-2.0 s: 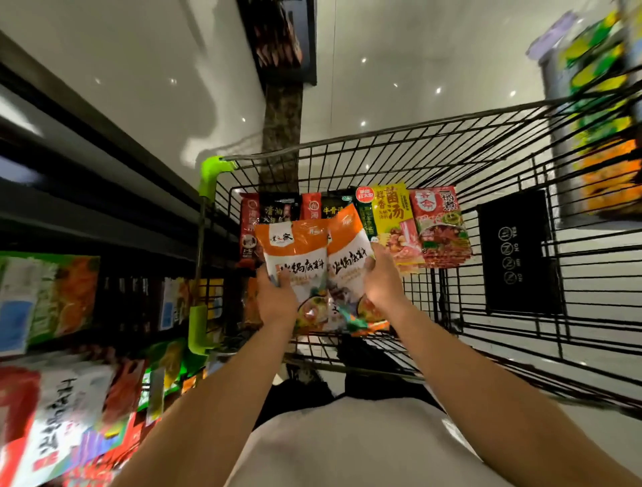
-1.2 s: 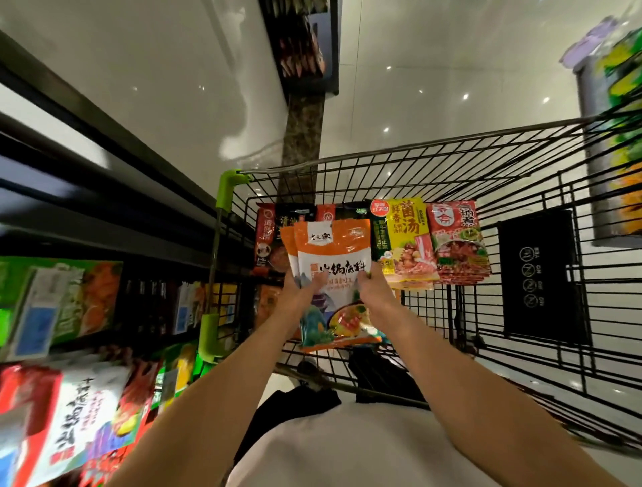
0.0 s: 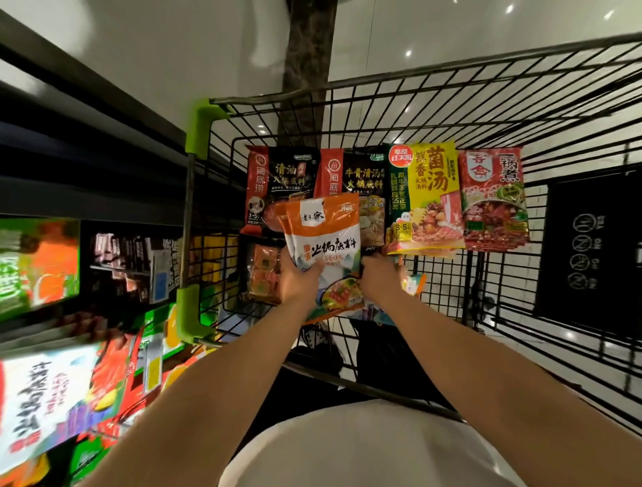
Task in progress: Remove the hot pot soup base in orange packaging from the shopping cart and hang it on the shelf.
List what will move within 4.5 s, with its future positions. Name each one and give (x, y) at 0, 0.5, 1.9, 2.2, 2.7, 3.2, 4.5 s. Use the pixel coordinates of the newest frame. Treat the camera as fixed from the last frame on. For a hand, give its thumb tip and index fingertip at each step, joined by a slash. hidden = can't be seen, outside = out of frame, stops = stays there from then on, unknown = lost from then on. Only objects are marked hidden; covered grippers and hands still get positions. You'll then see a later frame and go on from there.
orange and white hot pot soup base packets: (325, 255) (323, 238) hidden hidden hidden hidden hidden
left hand: (320, 262)/(297, 248) (298, 250)/(269, 239) unknown
right hand: (366, 278)/(361, 272) (395, 214)/(392, 186) unknown

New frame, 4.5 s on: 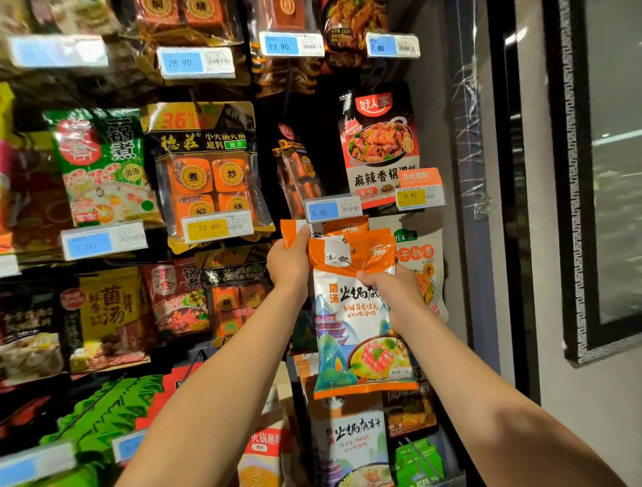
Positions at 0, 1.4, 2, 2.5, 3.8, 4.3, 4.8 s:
orange and white hot pot soup base packets: (358, 309) (335, 311) (332, 311) (337, 308) (352, 305) (351, 311) (341, 308)
left hand: (304, 227)/(307, 245) (285, 245)/(305, 259) (280, 256)/(283, 257) (287, 251)/(299, 258) (304, 233)/(312, 245) (309, 259)/(312, 263) (298, 267)/(298, 283)
right hand: (358, 276)/(364, 270) (338, 282)/(342, 274) (334, 272)/(337, 270) (333, 262)/(347, 258) (362, 255)/(364, 257) (367, 263)/(365, 266) (359, 261)/(356, 262)

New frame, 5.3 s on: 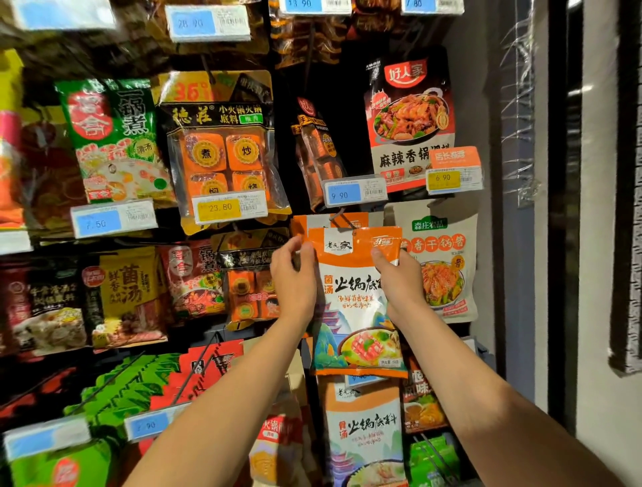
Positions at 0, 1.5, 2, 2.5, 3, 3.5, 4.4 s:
orange and white hot pot soup base packets: (356, 300) (356, 281) (357, 282) (359, 280) (361, 290) (358, 280) (343, 271)
left hand: (308, 244)/(304, 238) (313, 222)/(313, 239) (318, 220)/(314, 239) (329, 209)/(324, 227) (327, 220)/(325, 239) (321, 213)/(322, 226) (333, 270)/(310, 273)
right hand: (370, 244)/(374, 245) (377, 234)/(370, 239) (378, 235)/(370, 247) (380, 231)/(370, 245) (381, 244)/(374, 250) (378, 237)/(369, 242) (367, 273)/(375, 270)

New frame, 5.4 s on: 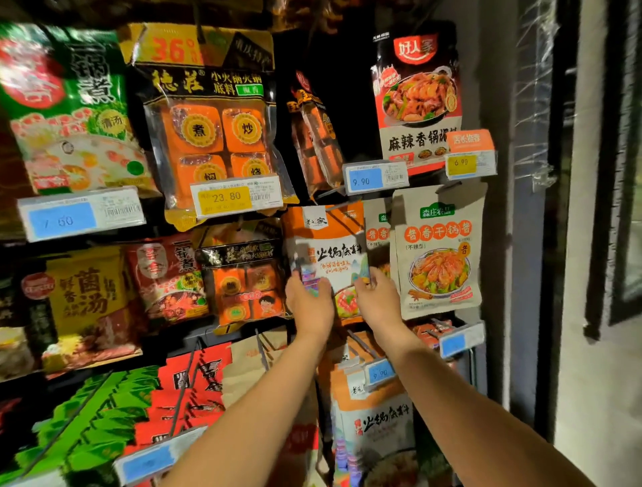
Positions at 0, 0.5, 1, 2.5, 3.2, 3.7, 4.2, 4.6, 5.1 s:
left hand: (322, 277)/(297, 271) (425, 459)/(434, 464) outside outside outside outside outside outside outside
right hand: (356, 275)/(361, 268) (466, 466)/(455, 473) outside outside outside outside outside outside outside

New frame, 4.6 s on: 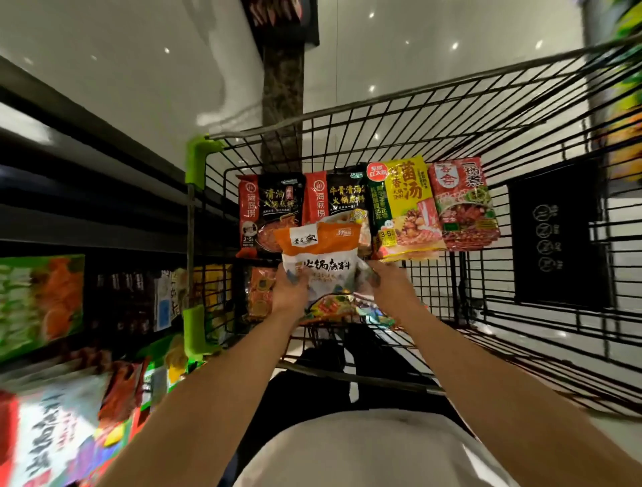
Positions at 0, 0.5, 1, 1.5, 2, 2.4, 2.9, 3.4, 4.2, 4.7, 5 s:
orange and white hot pot soup base packets: (323, 271) (335, 254) (336, 261) (320, 265) (320, 264) (321, 267) (313, 269) (347, 245) (284, 402) hidden hidden
left hand: (307, 270)/(295, 263) (279, 259)/(273, 265) (306, 232)/(296, 242) (316, 267)/(294, 253) (314, 262)/(293, 247) (315, 269)/(295, 257) (307, 271)/(283, 263) (301, 248)/(277, 243) (78, 457)/(139, 391) unknown
right hand: (376, 279)/(365, 263) (396, 246)/(403, 233) (366, 253)/(377, 237) (374, 282)/(366, 279) (353, 283)/(354, 275) (356, 282)/(359, 275) (371, 281)/(370, 269) (419, 252)/(419, 230) (273, 394)/(258, 348) unknown

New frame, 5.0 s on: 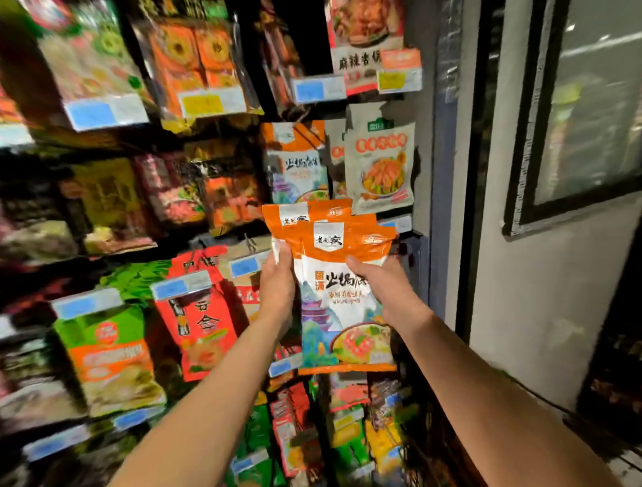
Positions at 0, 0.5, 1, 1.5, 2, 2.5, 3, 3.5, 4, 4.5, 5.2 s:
orange and white hot pot soup base packets: (341, 291) (322, 245) (330, 207) (340, 193) (341, 188) (336, 193) (328, 190) (321, 192) (322, 189) (331, 195) (335, 182)
left hand: (285, 241)/(293, 243) (263, 193)/(268, 188) (280, 134)/(288, 152) (292, 117)/(295, 120) (292, 112)/(296, 120) (288, 121)/(295, 133) (283, 148)/(289, 155) (271, 151)/(287, 159) (279, 144)/(276, 138) (284, 140)/(291, 150) (291, 119)/(297, 133)
right hand: (338, 252)/(354, 251) (319, 210)/(329, 200) (329, 178)/(336, 168) (339, 162)/(342, 154) (339, 153)/(343, 146) (334, 163)/(337, 158) (329, 156)/(337, 153) (318, 161)/(325, 154) (324, 157)/(329, 150) (331, 161)/(338, 148) (340, 152)/(346, 140)

